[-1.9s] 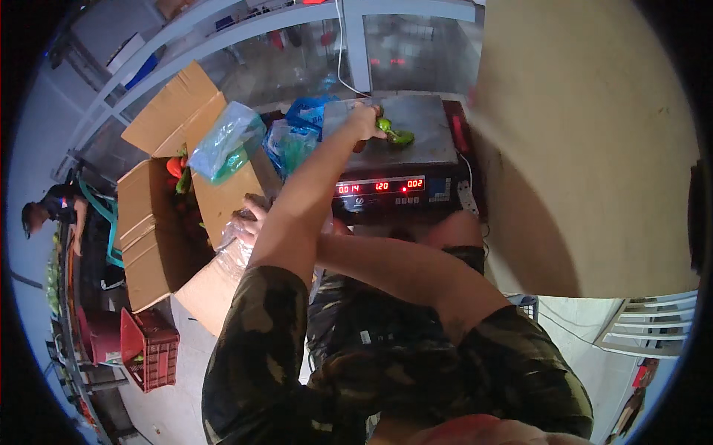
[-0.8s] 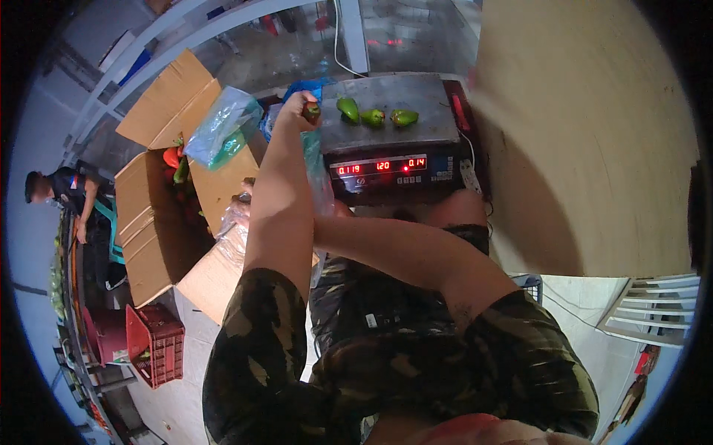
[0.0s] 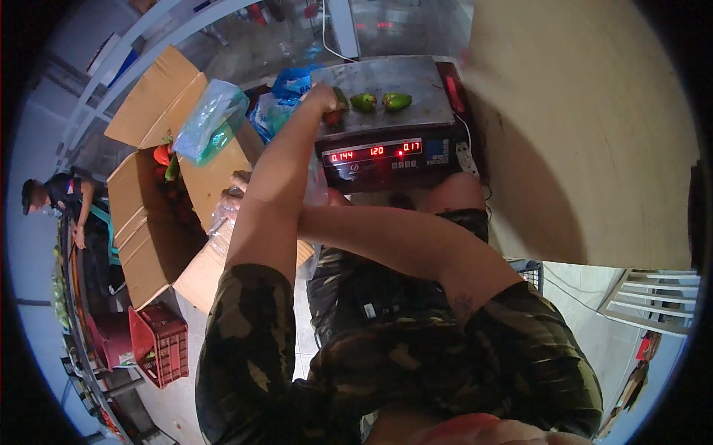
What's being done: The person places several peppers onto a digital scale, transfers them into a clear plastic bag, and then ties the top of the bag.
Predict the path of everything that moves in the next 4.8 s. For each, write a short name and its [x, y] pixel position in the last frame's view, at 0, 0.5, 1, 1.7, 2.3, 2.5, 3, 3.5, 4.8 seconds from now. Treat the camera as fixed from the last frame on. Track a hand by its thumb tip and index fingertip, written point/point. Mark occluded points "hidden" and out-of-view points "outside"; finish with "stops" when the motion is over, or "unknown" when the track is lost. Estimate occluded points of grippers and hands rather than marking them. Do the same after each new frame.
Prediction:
clear plastic bag: [224, 219] [223, 219] [240, 231] [239, 236] [235, 228] [258, 242] [223, 215] [259, 182] [267, 96]
red and green pepper: hidden hidden hidden hidden [241, 68] [344, 74] [368, 83] stops
left hand: [348, 110]/[326, 103] [346, 92]/[324, 99] [184, 79]/[178, 65] [201, 215]/[199, 218] [236, 74]/[239, 65] [335, 88]/[340, 80] [352, 83]/[353, 80] [295, 89]/[288, 90] [250, 106]/[246, 100]
right hand: [247, 226]/[232, 209] [240, 231]/[227, 215] [252, 243]/[232, 210] [250, 250]/[227, 212] [251, 248]/[234, 217] [247, 241]/[231, 213] [238, 227]/[222, 211] [268, 183]/[264, 168] [376, 98]/[382, 92]

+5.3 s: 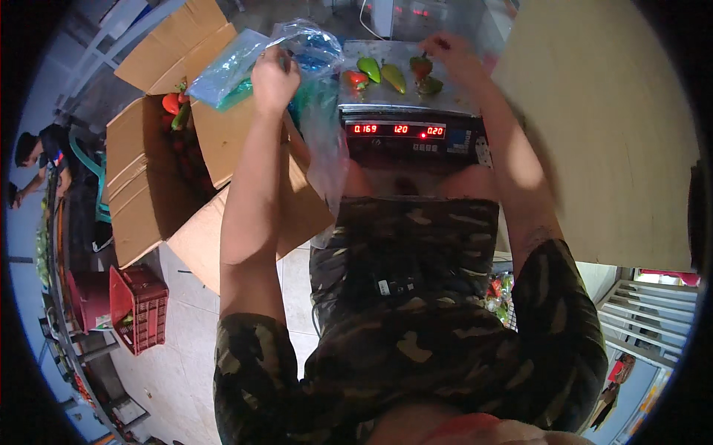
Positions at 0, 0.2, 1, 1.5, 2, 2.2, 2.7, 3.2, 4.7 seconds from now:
clear plastic bag: [311, 56] [311, 56] [329, 86] [316, 60] [318, 59] [318, 61] [327, 75] [336, 94] [326, 74]
red-orange pepper: [356, 80] [356, 80] [356, 80] [355, 79] [353, 78] [354, 80] [387, 32] [334, 50] [333, 103]
bright green pepper: [369, 69] [369, 69] [369, 69] hidden hidden hidden [369, 47] [329, 75] [318, 116]
olive-green pepper: [393, 77] [393, 77] [393, 77] [393, 77] [393, 77] [393, 77] [393, 77] hidden [382, 4]
red and green pepper: [421, 67] [438, 55] [164, 96] hidden hidden hidden hidden hidden hidden
left hand: [292, 59]/[284, 53] [291, 59]/[284, 52] [310, 78]/[310, 70] [295, 64]/[285, 49] [295, 65]/[289, 46] [296, 65]/[289, 46] [303, 66]/[298, 56] [316, 50]/[323, 53] [309, 15]/[307, 13]
right hand: [425, 44]/[425, 45] [445, 27]/[438, 30] [207, 6]/outside [346, 85]/[354, 57] [356, 96]/[361, 78] [364, 98]/[360, 83] [395, 33]/[383, 32] [329, 61]/[328, 43] [390, 3]/outside

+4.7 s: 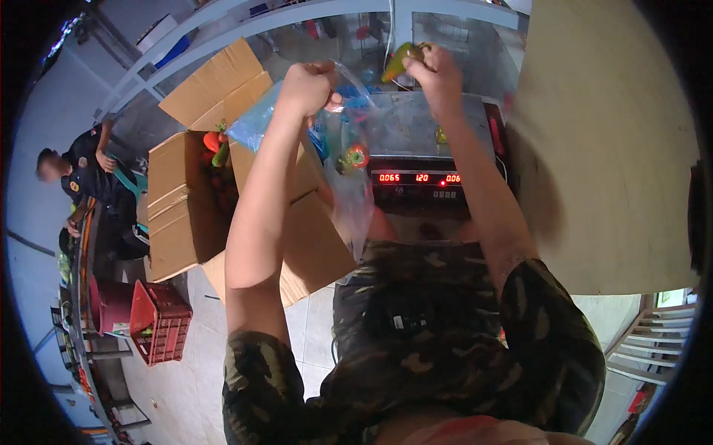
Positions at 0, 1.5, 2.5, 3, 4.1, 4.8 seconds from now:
clear plastic bag: [352, 128] [377, 129] [392, 172] [388, 174] [369, 142] [461, 175]
red-orange pepper: [356, 157] [387, 157] [400, 211] [422, 181] [362, 135] [474, 179]
bright green pepper: [345, 166] [378, 175] [374, 199] [379, 246] [423, 192] hidden
olive-green pepper: [399, 63] [366, 150] [398, 172] [427, 193] [362, 176] hidden
stubby green pepper: [442, 136] [381, 75] [391, 254] [364, 314] hidden [474, 306]
left hand: [336, 75]/[335, 70] [362, 57]/[362, 50] [373, 41]/[389, 32] [442, 115]/[456, 94] [307, 33]/[340, 66] [388, 129]/[360, 125]
right hand: [406, 61]/[411, 52] [391, 92]/[381, 60] [370, 106]/[378, 102] [294, 37]/[282, 38] [370, 220]/[393, 98] [484, 143]/[402, 168]

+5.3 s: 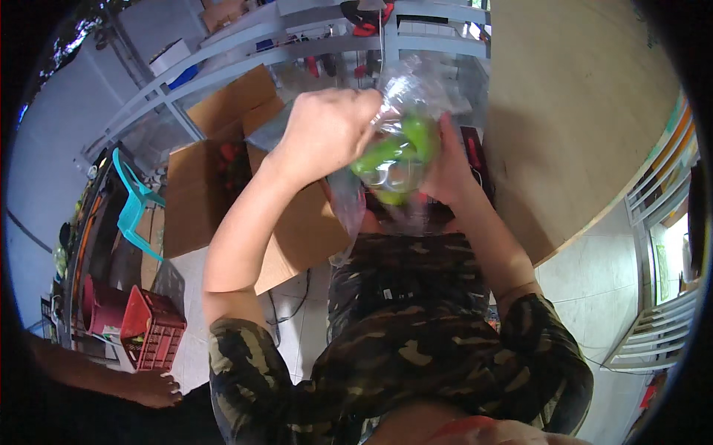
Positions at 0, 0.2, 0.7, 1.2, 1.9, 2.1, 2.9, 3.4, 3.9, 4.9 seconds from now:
clear plastic bag: [401, 145] [388, 140] [405, 137] [404, 121] [400, 180] [380, 190] [358, 239] [459, 109] [386, 182] [425, 126]
red-orange pepper: [388, 170] [378, 187] [372, 162] [414, 116] [362, 201] [350, 205] [324, 240] [362, 206] [407, 165] [380, 177]
left hand: [372, 115]/[362, 106] [359, 104]/[348, 98] [371, 120]/[357, 118] [365, 106]/[350, 105] [360, 154]/[369, 157] [358, 157]/[367, 163] [360, 204]/[355, 217] [408, 140]/[404, 144] [360, 125]/[370, 131] [415, 110]/[419, 119]
right hand: [417, 134]/[390, 126] [416, 145]/[379, 140] [431, 144]/[401, 130] [393, 189]/[380, 146] [396, 181]/[386, 186] [426, 157]/[409, 145] [394, 195]/[405, 211] [436, 152]/[419, 178] [399, 135]/[393, 136] [427, 143]/[421, 163]

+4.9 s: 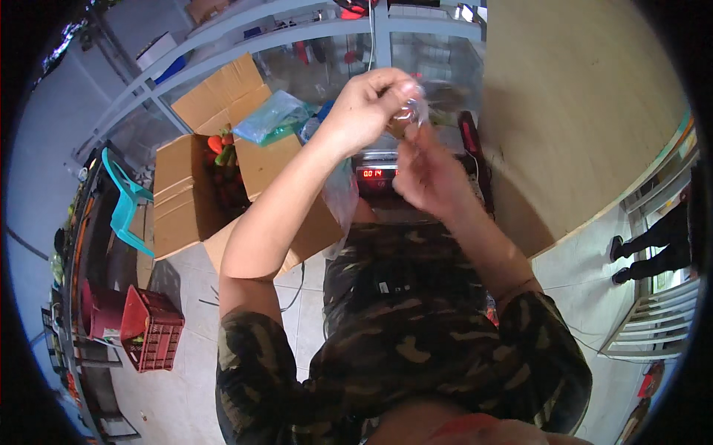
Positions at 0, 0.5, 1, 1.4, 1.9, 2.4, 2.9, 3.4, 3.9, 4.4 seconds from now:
clear plastic bag: [421, 111] [356, 171] [469, 146] [386, 168] [372, 166] [383, 167] [388, 177] [381, 183] [383, 193] [379, 187]
red-orange pepper: [373, 166] [364, 170] hidden hidden hidden hidden [386, 152] [381, 156] [384, 165] [386, 158]
left hand: [410, 94]/[414, 104] [369, 130]/[365, 138] [399, 148]/[419, 139] [365, 139]/[366, 146] [361, 122]/[363, 128] [370, 121]/[375, 127] [378, 139]/[384, 137] [375, 139]/[377, 140] [381, 144]/[381, 146] [376, 143]/[381, 136]
right hand: [423, 130]/[417, 151] [393, 135]/[402, 135] [442, 131]/[409, 144] [384, 131]/[374, 129] [377, 129]/[369, 121] [383, 132]/[378, 123] [389, 137]/[388, 124] [386, 144]/[385, 132] [392, 153]/[393, 142] [397, 141]/[402, 134]

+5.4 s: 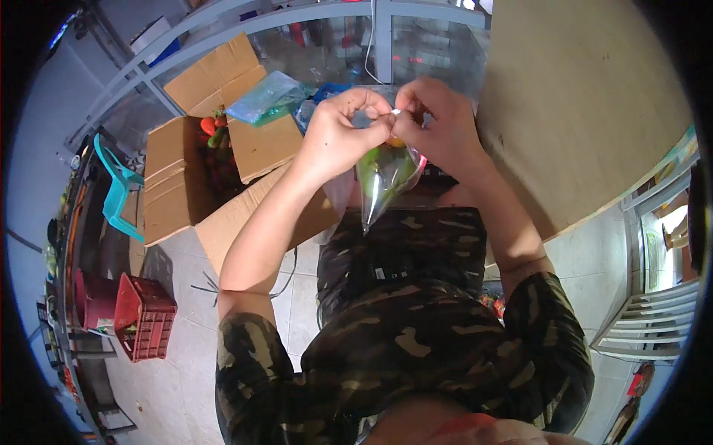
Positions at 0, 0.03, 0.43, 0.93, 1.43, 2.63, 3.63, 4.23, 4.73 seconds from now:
clear plastic bag: [388, 172] [389, 172] [392, 172] [379, 171] [381, 164] [402, 145] [391, 135] [393, 166] [361, 148]
red-orange pepper: [396, 142] [396, 142] [394, 141] [382, 143] [381, 136] hidden [366, 143] [396, 188] [367, 121]
left hand: [390, 120]/[386, 116] [390, 121]/[387, 117] [388, 119]/[385, 116] [377, 111]/[377, 114] [371, 107]/[375, 111] [375, 119]/[385, 94] [377, 119]/[385, 91] [374, 111]/[384, 91] [379, 92]/[379, 105]
right hand: [400, 117]/[406, 106] [400, 117]/[406, 106] [399, 120]/[404, 108] [394, 114]/[393, 110] [395, 106]/[391, 101] [399, 78]/[395, 79] [403, 75]/[402, 74] [401, 75]/[399, 70] [456, 27]/[449, 25]

